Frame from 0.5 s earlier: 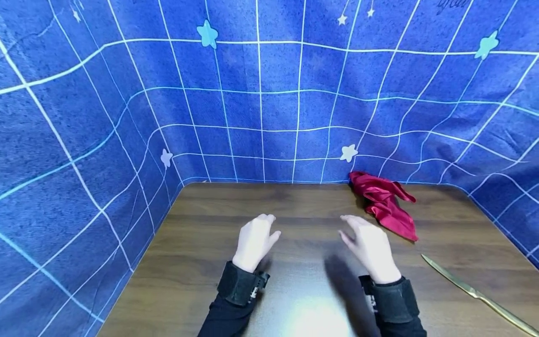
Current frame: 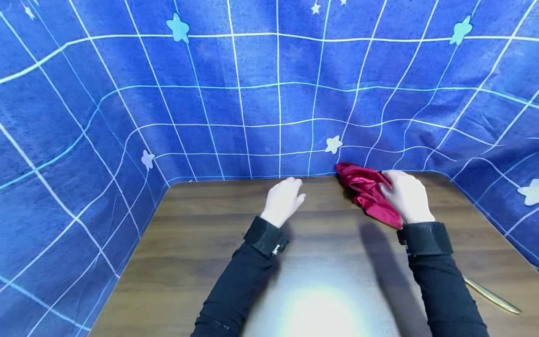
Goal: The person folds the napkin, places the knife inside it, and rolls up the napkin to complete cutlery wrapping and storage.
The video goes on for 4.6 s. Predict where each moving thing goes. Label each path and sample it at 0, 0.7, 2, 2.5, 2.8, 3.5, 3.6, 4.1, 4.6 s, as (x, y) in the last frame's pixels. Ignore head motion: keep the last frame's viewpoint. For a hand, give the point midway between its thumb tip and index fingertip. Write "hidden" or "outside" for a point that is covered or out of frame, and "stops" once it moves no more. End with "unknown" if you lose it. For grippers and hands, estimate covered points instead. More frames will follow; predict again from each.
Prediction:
red satin napkin: (367, 190) (369, 190) (364, 193) (350, 194) (332, 195) (291, 200) (287, 200) (279, 204) (280, 199)
left hand: (297, 192) (367, 226) (348, 231) (319, 225) (293, 223) (241, 225) (236, 225) (222, 225) (217, 219)
right hand: (376, 181) (382, 193) (378, 193) (371, 197) (360, 202) (346, 207) (345, 208) (344, 211) (347, 207)

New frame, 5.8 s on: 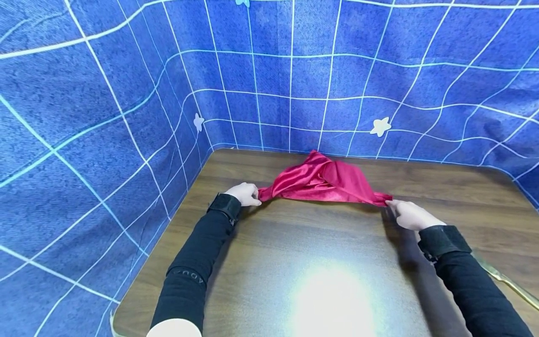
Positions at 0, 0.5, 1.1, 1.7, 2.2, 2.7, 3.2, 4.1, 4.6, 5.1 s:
red satin napkin: (323, 182) (322, 182) (321, 182) (322, 183) (340, 163) (356, 160) (332, 203) (331, 199) (329, 199) (330, 205)
left hand: (252, 203) (258, 185) (286, 188) (281, 173) (279, 176) (297, 197) (294, 196) (290, 209) (288, 217) (286, 221)

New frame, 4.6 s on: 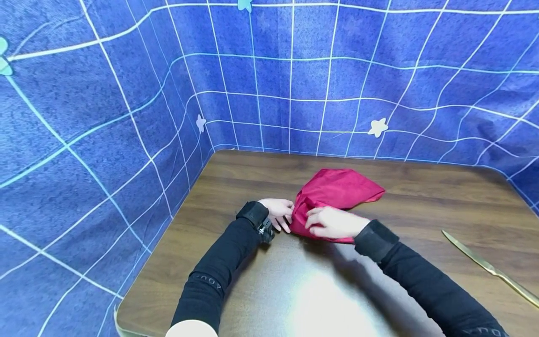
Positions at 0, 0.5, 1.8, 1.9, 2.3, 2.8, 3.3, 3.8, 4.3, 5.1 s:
red satin napkin: (328, 197) (329, 203) (315, 197) (313, 193) (313, 178) (323, 169) (330, 154) (340, 144) (329, 150) (338, 207)
left hand: (289, 215) (287, 218) (260, 179) (259, 175) (247, 160) (235, 139) (229, 118) (213, 91) (226, 76) (269, 168)
right hand: (305, 229) (366, 202) (374, 197) (376, 190) (399, 168) (426, 142) (451, 119) (488, 96) (462, 118) (404, 196)

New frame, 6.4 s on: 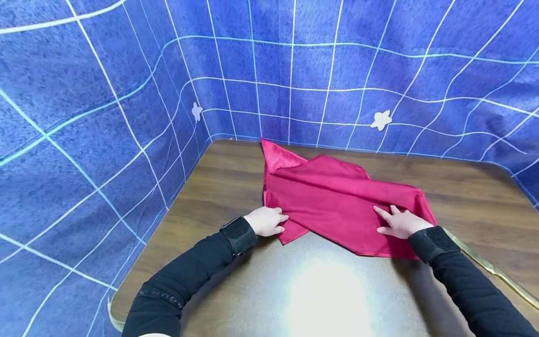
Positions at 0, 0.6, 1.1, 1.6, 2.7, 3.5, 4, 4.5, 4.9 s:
red satin napkin: (337, 203) (337, 212) (331, 219) (332, 222) (343, 212) (348, 212) (343, 209) (333, 215) (331, 214)
left hand: (280, 224) (268, 217) (260, 207) unknown
right hand: (371, 222) (372, 237) (359, 243) (351, 194) (389, 157) unknown

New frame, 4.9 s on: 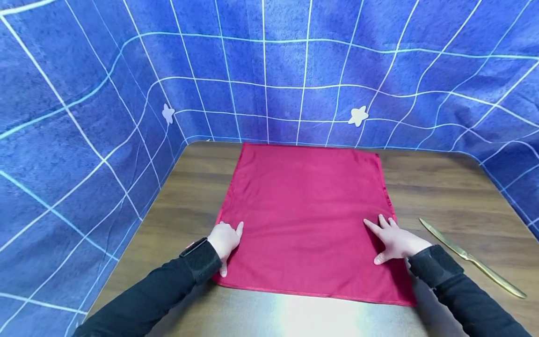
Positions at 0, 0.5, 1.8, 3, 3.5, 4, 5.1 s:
left hand: (227, 248) (234, 240) (263, 205) (262, 206) (263, 206) (263, 203) (230, 252)
right hand: (365, 244) (364, 239) (377, 164) unknown

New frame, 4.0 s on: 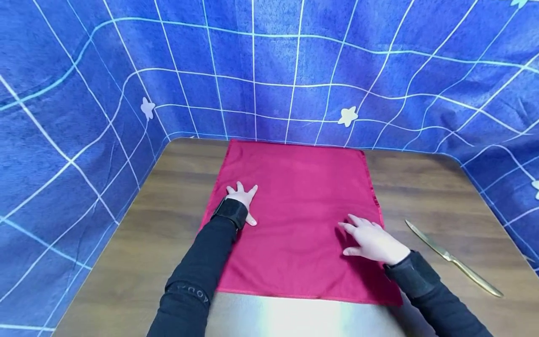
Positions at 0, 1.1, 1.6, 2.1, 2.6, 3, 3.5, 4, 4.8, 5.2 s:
left hand: (251, 204) (216, 257) (212, 260) (192, 267) (192, 265) (205, 235) (211, 223) (193, 261) (202, 270) (212, 259)
right hand: (336, 237) (352, 262) (354, 268) (363, 282) (371, 290) (384, 303) (387, 301) (370, 288) (258, 267) (211, 263)

